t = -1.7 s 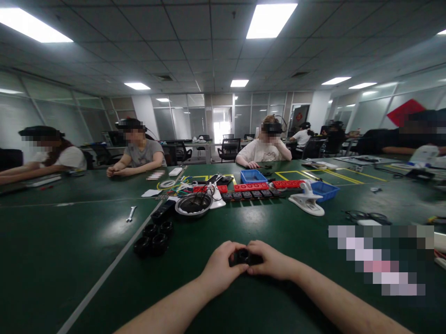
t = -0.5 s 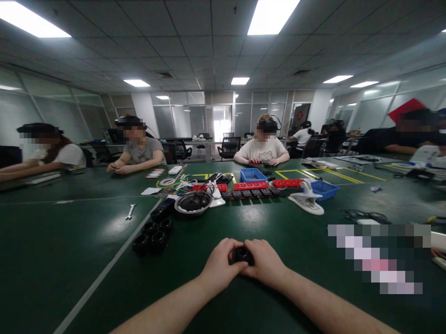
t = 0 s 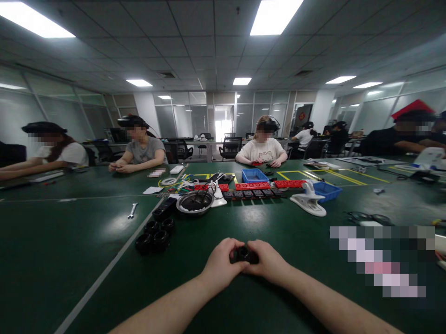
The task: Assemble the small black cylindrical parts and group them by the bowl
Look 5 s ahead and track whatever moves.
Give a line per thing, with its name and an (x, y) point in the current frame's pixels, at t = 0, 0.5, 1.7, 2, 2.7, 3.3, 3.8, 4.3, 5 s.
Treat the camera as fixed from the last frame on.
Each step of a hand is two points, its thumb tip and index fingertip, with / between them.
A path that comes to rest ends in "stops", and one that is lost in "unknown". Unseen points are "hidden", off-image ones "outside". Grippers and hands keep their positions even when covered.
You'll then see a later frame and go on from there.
black plastic ring nut: (242, 251) (242, 252) (241, 252) (243, 255) (244, 253) (243, 253) (243, 253) (248, 241) (246, 247)
black cylindrical threaded fitting: (239, 256) (239, 257) (238, 257) (240, 259) (241, 257) (240, 258) (239, 258) (236, 257) (143, 276)
left hand: (245, 266)/(245, 250) (246, 266)/(248, 249) (245, 266)/(245, 249) (250, 271)/(246, 253) (248, 268)/(248, 246) (245, 264)/(247, 246) (246, 268)/(241, 238) (246, 270)/(238, 255) (156, 279)/(150, 272)
right hand: (244, 269)/(247, 259) (248, 270)/(243, 259) (244, 274)/(240, 254) (247, 271)/(246, 262) (247, 271)/(246, 260) (247, 269)/(247, 262) (245, 272)/(240, 240) (245, 244)/(244, 235) (247, 251)/(244, 236)

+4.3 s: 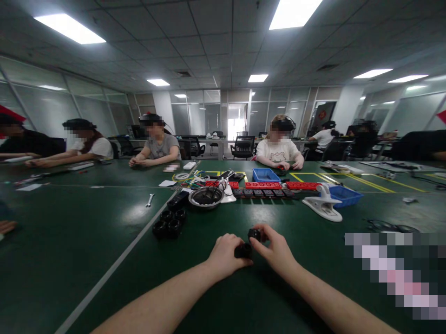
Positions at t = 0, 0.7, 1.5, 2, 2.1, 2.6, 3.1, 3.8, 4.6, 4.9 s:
black plastic ring nut: (255, 236) (253, 242) (253, 243) (239, 254) (239, 254) (172, 263) (159, 226) (161, 236) (160, 237) (159, 240)
black cylindrical threaded fitting: (243, 250) (159, 257) (157, 244) (161, 239) (161, 239) (161, 239) hidden hidden hidden hidden
left hand: (252, 264)/(245, 250) (169, 261)/(164, 255) (163, 254)/(154, 258) (231, 266)/(228, 239) (245, 264)/(241, 234) (178, 273)/(184, 258) (160, 231)/(162, 221) (161, 244)/(168, 231) (163, 243)/(167, 228) (163, 244)/(167, 233)
right hand: (252, 239)/(252, 231) (254, 247)/(251, 232) (252, 245)/(252, 230) (249, 250)/(245, 239) (253, 241)/(253, 247) (255, 240)/(253, 239) (252, 242)/(251, 243) (251, 244)/(251, 246) stops

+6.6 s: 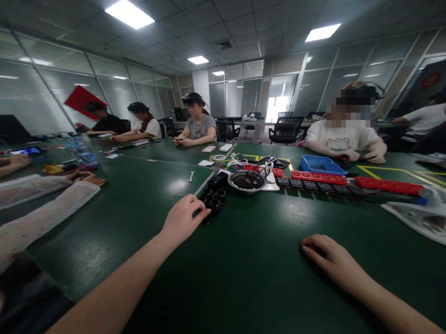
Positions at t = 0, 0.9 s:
left hand: (208, 211)/(203, 212) (231, 200)/(228, 194)
right hand: (303, 247)/(301, 249) (314, 245)/(308, 249)

